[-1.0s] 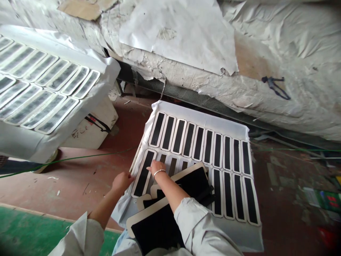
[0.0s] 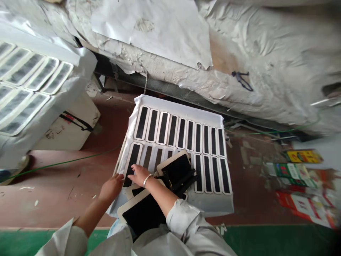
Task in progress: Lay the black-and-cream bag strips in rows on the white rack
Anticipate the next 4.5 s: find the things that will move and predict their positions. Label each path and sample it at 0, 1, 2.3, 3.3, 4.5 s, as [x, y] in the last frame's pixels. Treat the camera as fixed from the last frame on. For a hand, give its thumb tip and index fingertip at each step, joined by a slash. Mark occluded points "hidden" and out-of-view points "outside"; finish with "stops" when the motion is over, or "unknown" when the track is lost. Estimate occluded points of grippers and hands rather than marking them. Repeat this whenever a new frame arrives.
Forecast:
black-and-cream bag strip: hidden [199, 189] [217, 213] [216, 205] [228, 198]
stack of black-and-cream bag pieces: [157, 196] [162, 206] [160, 199] [160, 199] [169, 191]
left hand: [124, 180]/[123, 180] [153, 189]/[143, 178] [207, 224]/[219, 220] [203, 185]/[201, 177] [189, 177]/[187, 175]
right hand: [131, 177]/[132, 168] [200, 186]/[202, 189] unknown

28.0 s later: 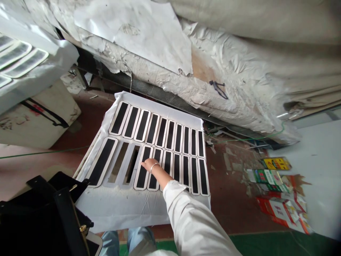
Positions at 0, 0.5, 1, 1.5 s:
right hand: [141, 162]/[144, 164] [143, 161]/[148, 153] [133, 178]/[135, 170] [55, 228]/[67, 196]

